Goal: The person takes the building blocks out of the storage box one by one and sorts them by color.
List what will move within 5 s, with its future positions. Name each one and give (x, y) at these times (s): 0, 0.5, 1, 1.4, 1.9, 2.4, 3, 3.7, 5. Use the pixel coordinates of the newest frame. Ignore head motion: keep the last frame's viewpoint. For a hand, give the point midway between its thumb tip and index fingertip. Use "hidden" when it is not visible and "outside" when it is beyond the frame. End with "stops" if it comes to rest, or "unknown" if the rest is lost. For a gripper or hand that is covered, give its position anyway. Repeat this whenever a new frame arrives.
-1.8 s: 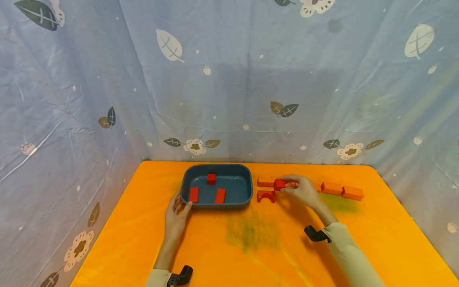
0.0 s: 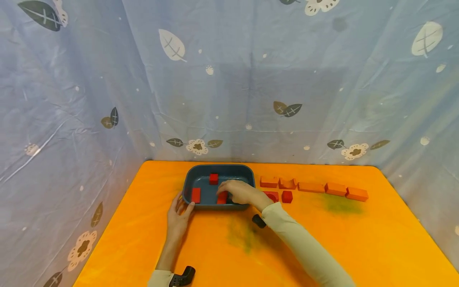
red rectangular block: (222, 197) (226, 198) (234, 193) (245, 187) (302, 189) (304, 198) stops
small red cube block: (214, 179) (214, 179) (214, 179) (214, 179) (214, 179) (214, 179) (214, 179) (214, 178) (245, 178)
right hand: (225, 196) (229, 197) (240, 191) (252, 187) (307, 190) (311, 199) (258, 174) (215, 184) (247, 179)

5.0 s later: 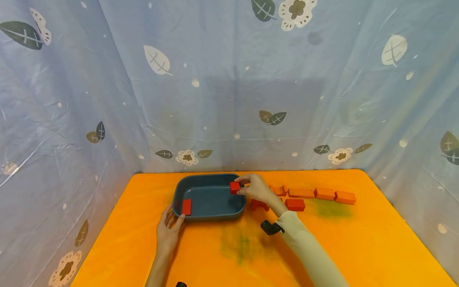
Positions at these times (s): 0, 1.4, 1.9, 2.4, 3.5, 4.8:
small red cube block: (235, 187) hidden (310, 206) stops
red rectangular block: (186, 207) (186, 207) (186, 207) (186, 207) (206, 198) (331, 201)

